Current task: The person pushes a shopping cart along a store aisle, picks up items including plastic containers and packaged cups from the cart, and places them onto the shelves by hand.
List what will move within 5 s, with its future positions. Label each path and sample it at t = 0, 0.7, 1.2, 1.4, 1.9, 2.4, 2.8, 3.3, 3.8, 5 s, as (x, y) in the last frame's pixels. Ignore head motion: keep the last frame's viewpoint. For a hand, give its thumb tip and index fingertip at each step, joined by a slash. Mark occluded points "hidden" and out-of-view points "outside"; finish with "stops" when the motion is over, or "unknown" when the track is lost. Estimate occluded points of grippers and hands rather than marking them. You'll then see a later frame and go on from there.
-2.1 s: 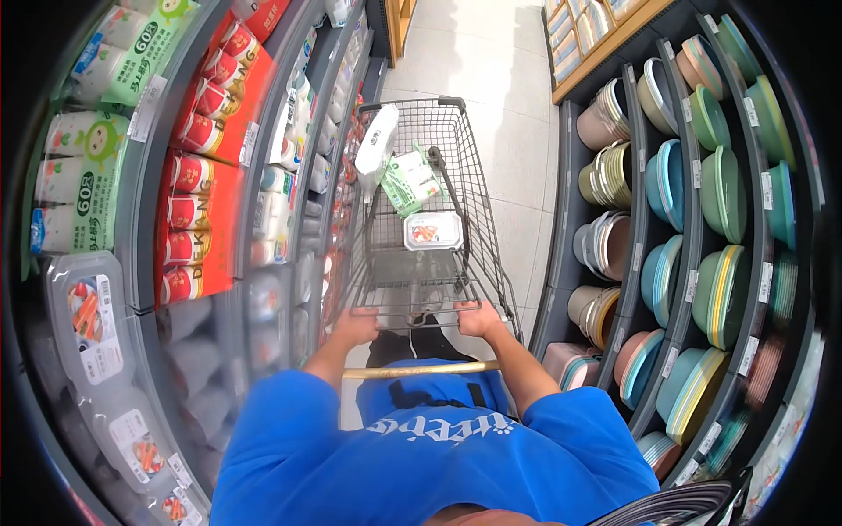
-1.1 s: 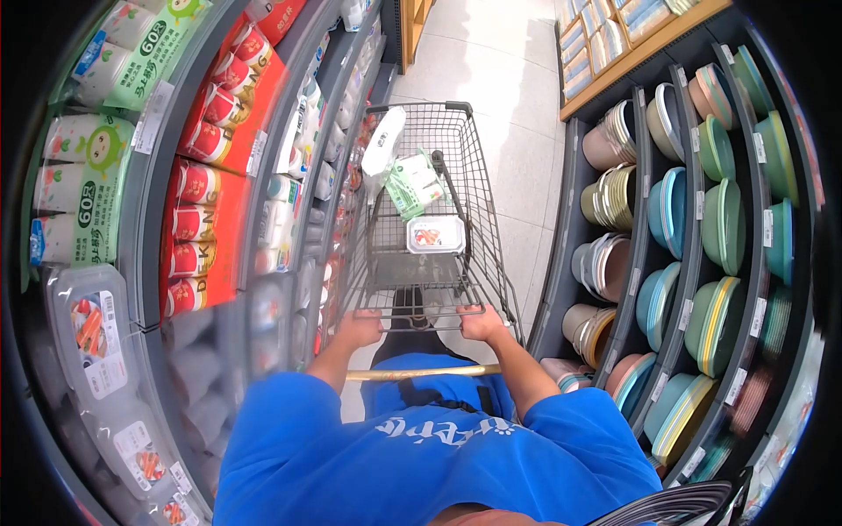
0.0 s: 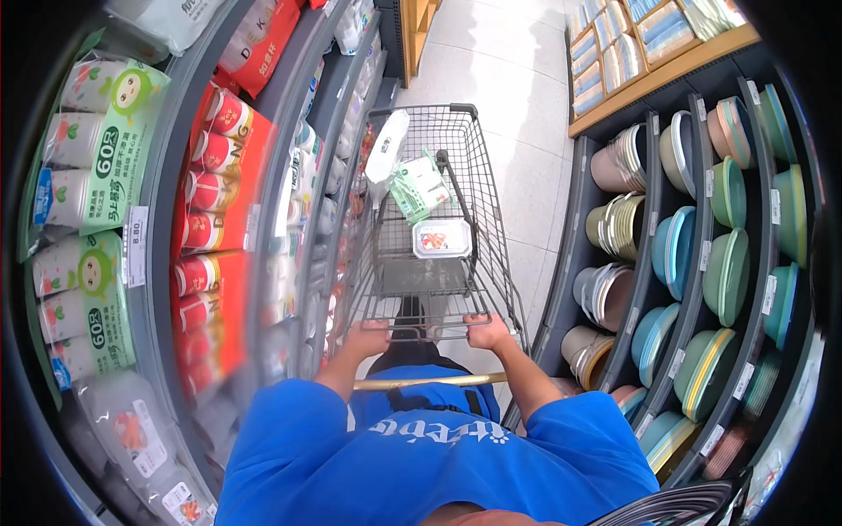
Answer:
wire shopping cart: (432, 224) (428, 193) (431, 169) (432, 159) (438, 130) (447, 109) (450, 84) (459, 72) (454, 73) (452, 68)
left hand: (385, 340)/(382, 334) (385, 312)/(383, 306) (387, 284)/(385, 280) (388, 273)/(386, 268) (395, 240)/(392, 237) (412, 217)/(408, 214) (423, 181)/(420, 184) (424, 160)/(420, 166) (422, 162)/(420, 165) (436, 155)/(424, 151)
right hand: (471, 333)/(469, 325) (475, 305)/(473, 298) (479, 279)/(476, 273) (479, 270)/(479, 264) (488, 240)/(487, 234) (502, 213)/(500, 208) (511, 176)/(509, 172) (512, 156)/(507, 153) stops

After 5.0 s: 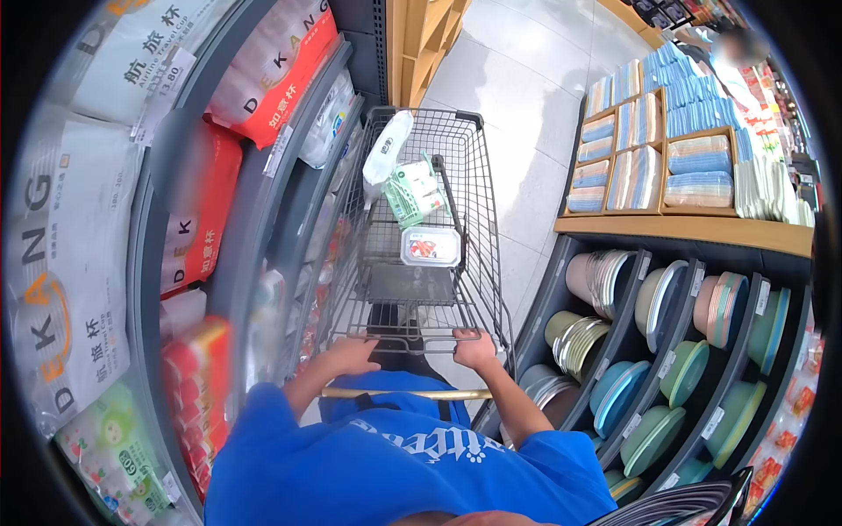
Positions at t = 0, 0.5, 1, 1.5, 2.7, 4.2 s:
flat white plastic-wrapped package: (388, 147) (388, 147) (384, 144) (431, 250) (497, 361) (333, 248)
left hand: (379, 366)/(372, 344) (395, 182)/(366, 153) (385, 177)/(366, 169) (380, 278)/(395, 275) (421, 381)/(446, 387) (316, 290)/(290, 282)
right hand: (459, 347)/(458, 340) (459, 349)/(458, 342) (458, 349)/(458, 342) (457, 347)/(456, 338) (543, 335)/(519, 317) (497, 309)/(485, 304)

